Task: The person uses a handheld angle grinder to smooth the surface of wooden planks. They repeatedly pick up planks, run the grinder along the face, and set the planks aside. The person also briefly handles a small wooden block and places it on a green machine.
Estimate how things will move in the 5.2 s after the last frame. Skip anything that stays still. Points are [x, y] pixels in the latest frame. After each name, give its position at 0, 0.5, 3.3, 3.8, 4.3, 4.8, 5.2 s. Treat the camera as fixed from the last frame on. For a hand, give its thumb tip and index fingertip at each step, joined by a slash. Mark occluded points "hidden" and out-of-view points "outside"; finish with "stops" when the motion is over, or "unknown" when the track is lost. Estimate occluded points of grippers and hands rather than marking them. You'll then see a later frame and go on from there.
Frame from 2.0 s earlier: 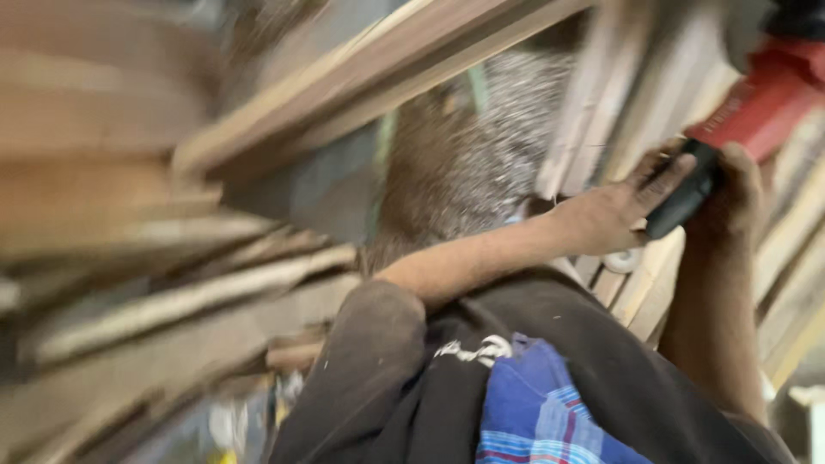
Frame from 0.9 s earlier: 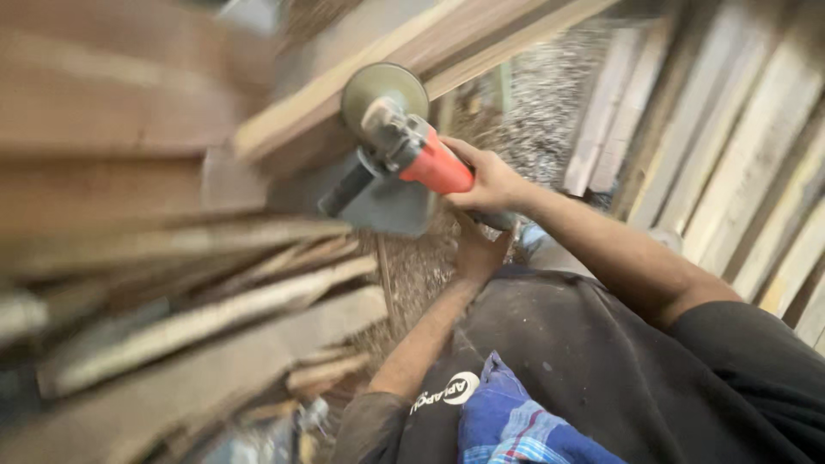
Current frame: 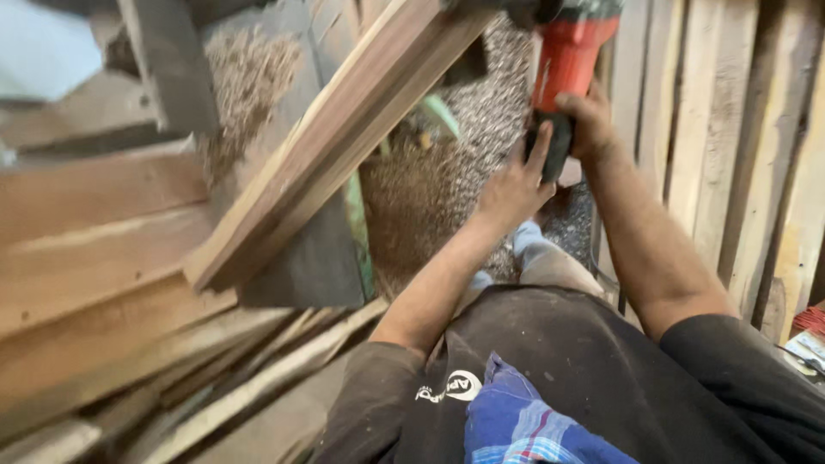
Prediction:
red and black angle grinder: [569, 54] [397, 226] hidden hidden hidden hidden [649, 175]
left hand: [549, 190]/[540, 126] [454, 309]/[401, 275] unknown
right hand: [559, 98]/[548, 67] [390, 285]/[383, 239] unknown

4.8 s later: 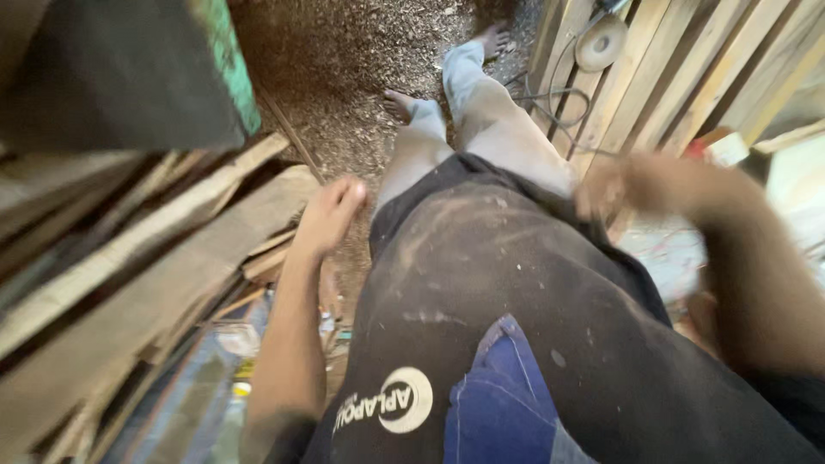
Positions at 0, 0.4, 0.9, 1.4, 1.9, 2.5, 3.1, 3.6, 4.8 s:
left hand: [368, 211]/[366, 219] [352, 196]/[356, 190] [351, 198]/[351, 192] [306, 201]/[307, 195] outside outside [86, 163]/[99, 148] [60, 173]/[78, 153] [126, 164]/[138, 153]
right hand: [585, 196]/[585, 199] [566, 162]/[567, 164] [554, 137]/[563, 126] [544, 158]/[558, 141] [502, 79]/[518, 50] [544, 128]/[556, 108] outside outside outside

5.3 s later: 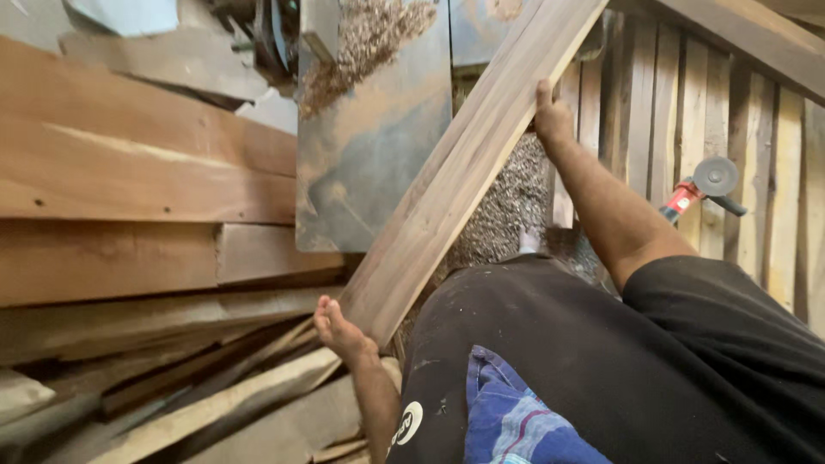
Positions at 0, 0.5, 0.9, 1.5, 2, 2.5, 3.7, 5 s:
long brown plank with pale edge: [483, 148] [478, 152] [473, 119] [467, 120] [510, 155] [566, 370] outside outside
left hand: [331, 302]/[325, 296] [332, 301]/[320, 299] [302, 297]/[322, 296] [304, 286]/[317, 313] [300, 260]/[312, 296] [388, 272]/[367, 284] outside/[743, 452] outside
right hand: [539, 69]/[531, 96] [537, 79]/[527, 112] [515, 91]/[509, 111] [519, 60]/[509, 77] [575, 115]/[555, 124] [643, 387]/[629, 386] outside outside

